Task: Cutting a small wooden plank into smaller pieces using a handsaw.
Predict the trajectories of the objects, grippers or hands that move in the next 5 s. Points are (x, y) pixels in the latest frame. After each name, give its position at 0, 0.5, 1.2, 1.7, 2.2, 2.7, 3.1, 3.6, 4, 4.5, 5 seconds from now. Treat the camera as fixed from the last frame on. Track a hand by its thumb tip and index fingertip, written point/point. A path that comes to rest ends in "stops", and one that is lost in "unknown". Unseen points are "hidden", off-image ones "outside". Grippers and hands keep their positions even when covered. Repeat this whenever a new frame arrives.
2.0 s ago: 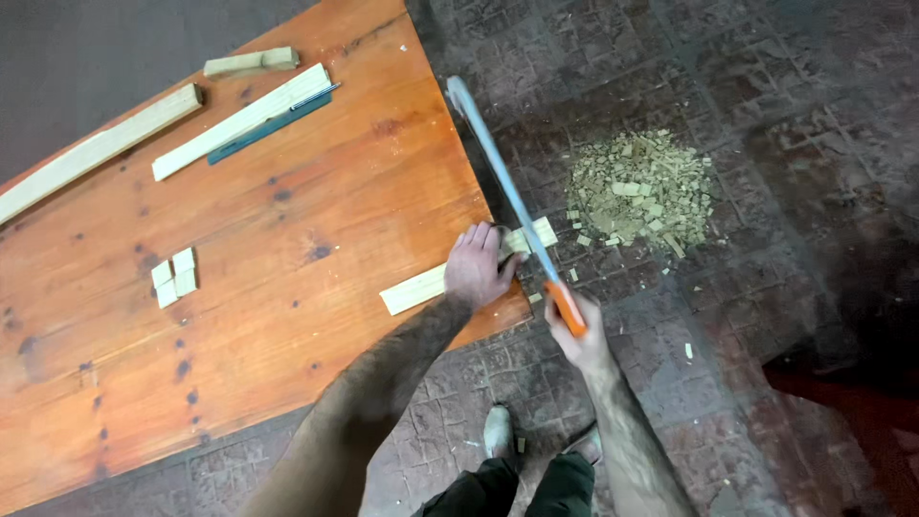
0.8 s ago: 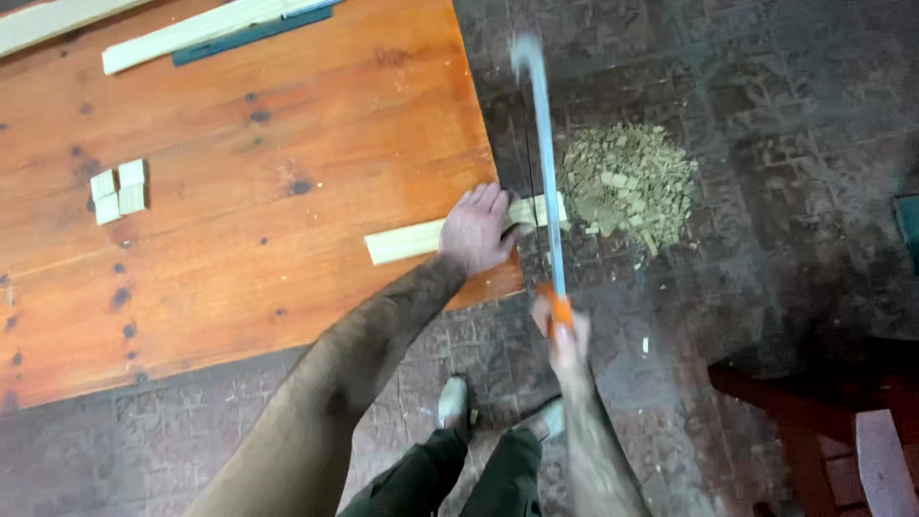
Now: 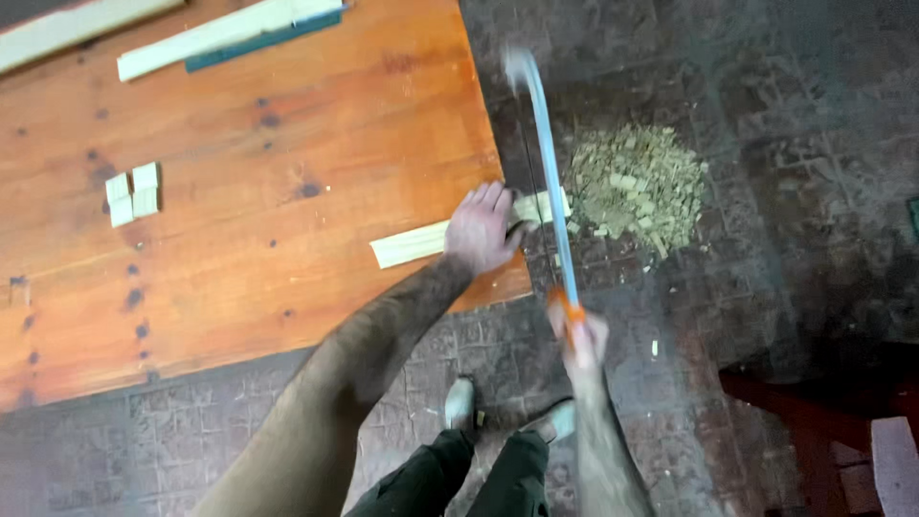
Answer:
hacksaw with orange handle: (554, 194) (541, 172) (546, 221) (535, 184) (552, 225) (556, 228) (553, 201) (561, 229) (558, 205) (559, 253) (547, 194)
right hand: (577, 327)/(561, 340) (571, 306)/(550, 327) (572, 343)/(561, 364) (561, 312)/(547, 334) (588, 339)/(566, 361) (599, 329)/(575, 363) (594, 296)/(573, 337) (606, 313)/(573, 347) (600, 294)/(574, 340) (595, 330)/(575, 371) (585, 285)/(565, 324)

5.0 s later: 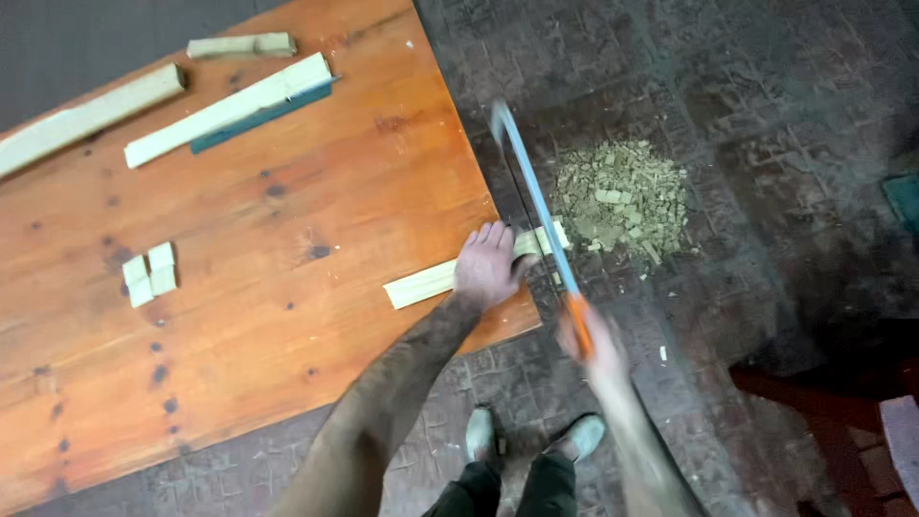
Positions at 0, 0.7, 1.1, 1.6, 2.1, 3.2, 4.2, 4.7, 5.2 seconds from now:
hacksaw with orange handle: (547, 233) (567, 283) (571, 281) (570, 265) (555, 227) (569, 281) (678, 211) (668, 234) (671, 259)
right hand: (593, 314)/(579, 351) (607, 356)/(595, 395) (609, 352)/(593, 375) (617, 348)/(592, 378) (595, 310)/(584, 338) (606, 360)/(589, 392) (677, 366)/(638, 369) (688, 377)/(654, 389) (696, 397)/(660, 407)

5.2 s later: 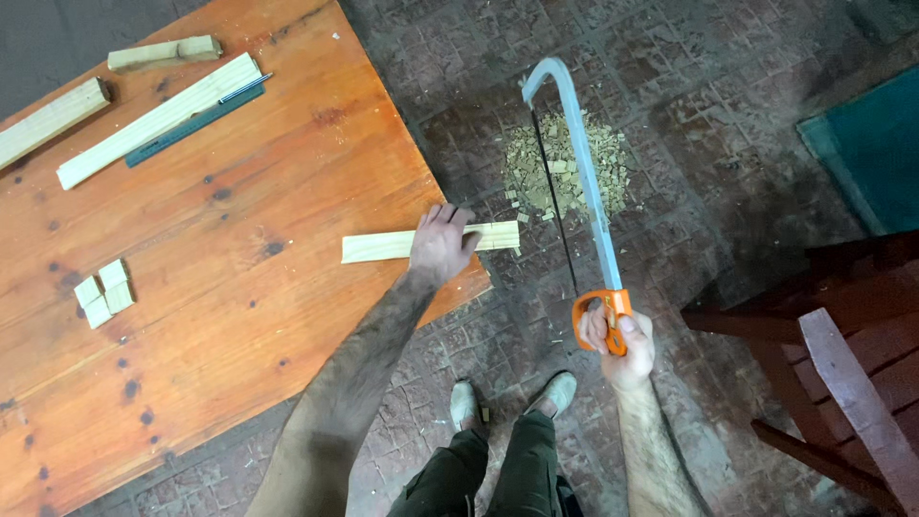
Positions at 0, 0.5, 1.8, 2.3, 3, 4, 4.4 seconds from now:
hacksaw with orange handle: (587, 205) (582, 213) (474, 190) (479, 200) (467, 171) (487, 213) (480, 218)
short pale wooden plank: (431, 241) (425, 252) stops
left hand: (477, 237)/(471, 220) (479, 242)/(466, 227) (470, 248)/(451, 225) stops
right hand: (619, 320)/(594, 336) (615, 322)/(589, 339) (525, 291)/(515, 310) (528, 294)/(519, 313) (514, 275)/(508, 298) (529, 310)/(522, 332) (523, 313)/(516, 337)

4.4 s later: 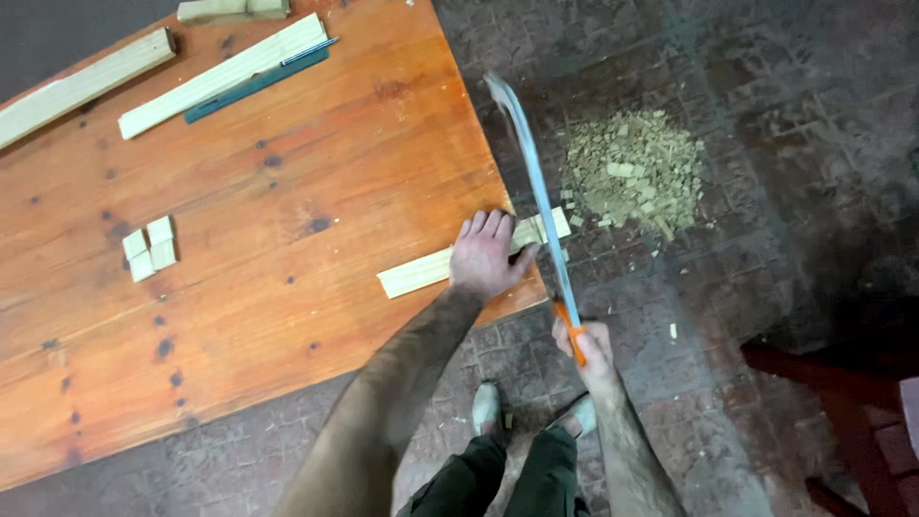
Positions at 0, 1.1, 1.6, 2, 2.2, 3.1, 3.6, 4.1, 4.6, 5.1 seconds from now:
hacksaw with orange handle: (546, 220) (543, 198) (556, 195) (546, 206) (556, 251) (540, 213) (536, 204) (532, 200) (540, 205) (555, 239)
right hand: (582, 335)/(567, 360) (583, 307)/(568, 334) (587, 312)/(569, 337) (587, 315)/(570, 344) (589, 350)/(571, 379) (587, 302)/(576, 334) (582, 296)/(572, 331) (577, 297)/(566, 330) (582, 308)/(574, 341) (589, 334)/(578, 366)

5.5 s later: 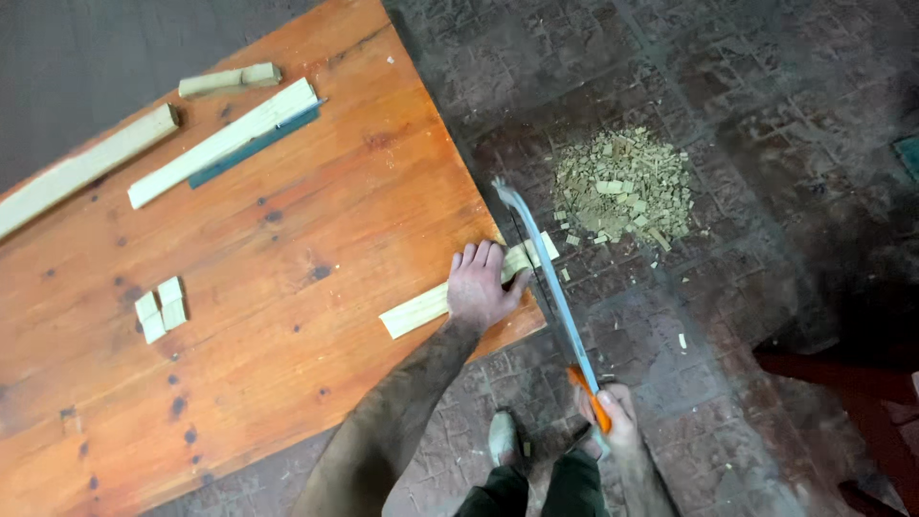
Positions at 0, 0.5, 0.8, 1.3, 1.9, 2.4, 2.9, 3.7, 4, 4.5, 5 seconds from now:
hacksaw with orange handle: (559, 302) (553, 288) (524, 241) (522, 239) (567, 273) (563, 290) (555, 274) (518, 207) (540, 233) (533, 224) (524, 209)
left hand: (528, 275)/(501, 263) (525, 279)/(501, 264) (526, 273)/(500, 260) (529, 269)/(500, 260) (535, 271)/(504, 259) (534, 271)/(507, 260) (535, 267)/(513, 248) (534, 277)/(516, 256) stops
right hand: (600, 382)/(590, 414) (597, 378)/(585, 407) (576, 330)/(571, 364) (577, 330)/(573, 361) (586, 368)/(579, 395) (605, 366)/(592, 404) (596, 360)/(581, 354) (537, 226)/(536, 257) (553, 235)/(557, 272) (549, 233)/(555, 267) (535, 215)/(543, 252)

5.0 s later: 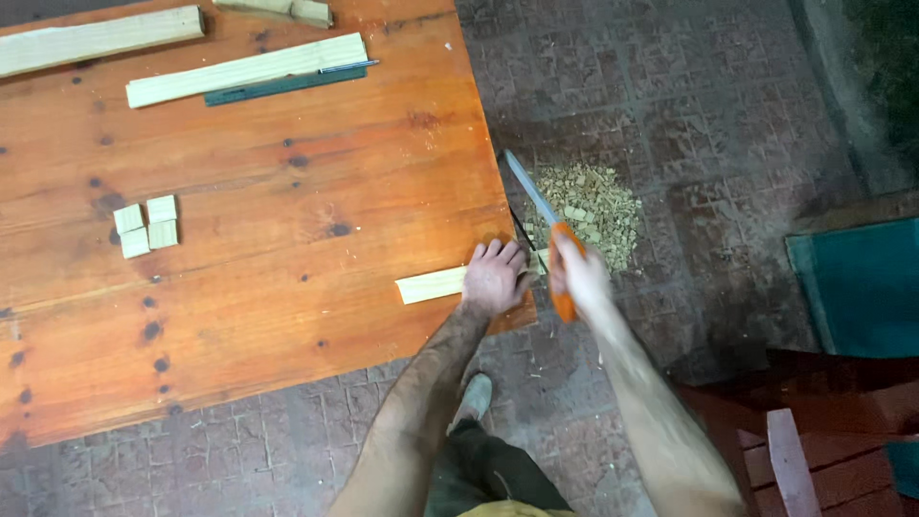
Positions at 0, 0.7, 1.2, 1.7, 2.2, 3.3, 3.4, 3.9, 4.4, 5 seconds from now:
hacksaw with orange handle: (550, 227) (570, 257) (571, 255) (557, 235) (575, 264) (551, 225) (551, 230) (567, 250) (570, 267) (552, 224)
right hand: (559, 235)/(556, 267) (584, 273)/(578, 306) (589, 279)/(581, 308) (570, 254)/(562, 284) (592, 285)/(583, 313) (561, 239)/(558, 279) (559, 234)/(555, 265) (571, 260)/(567, 293) (586, 296)/(582, 333) (568, 252)/(567, 294)

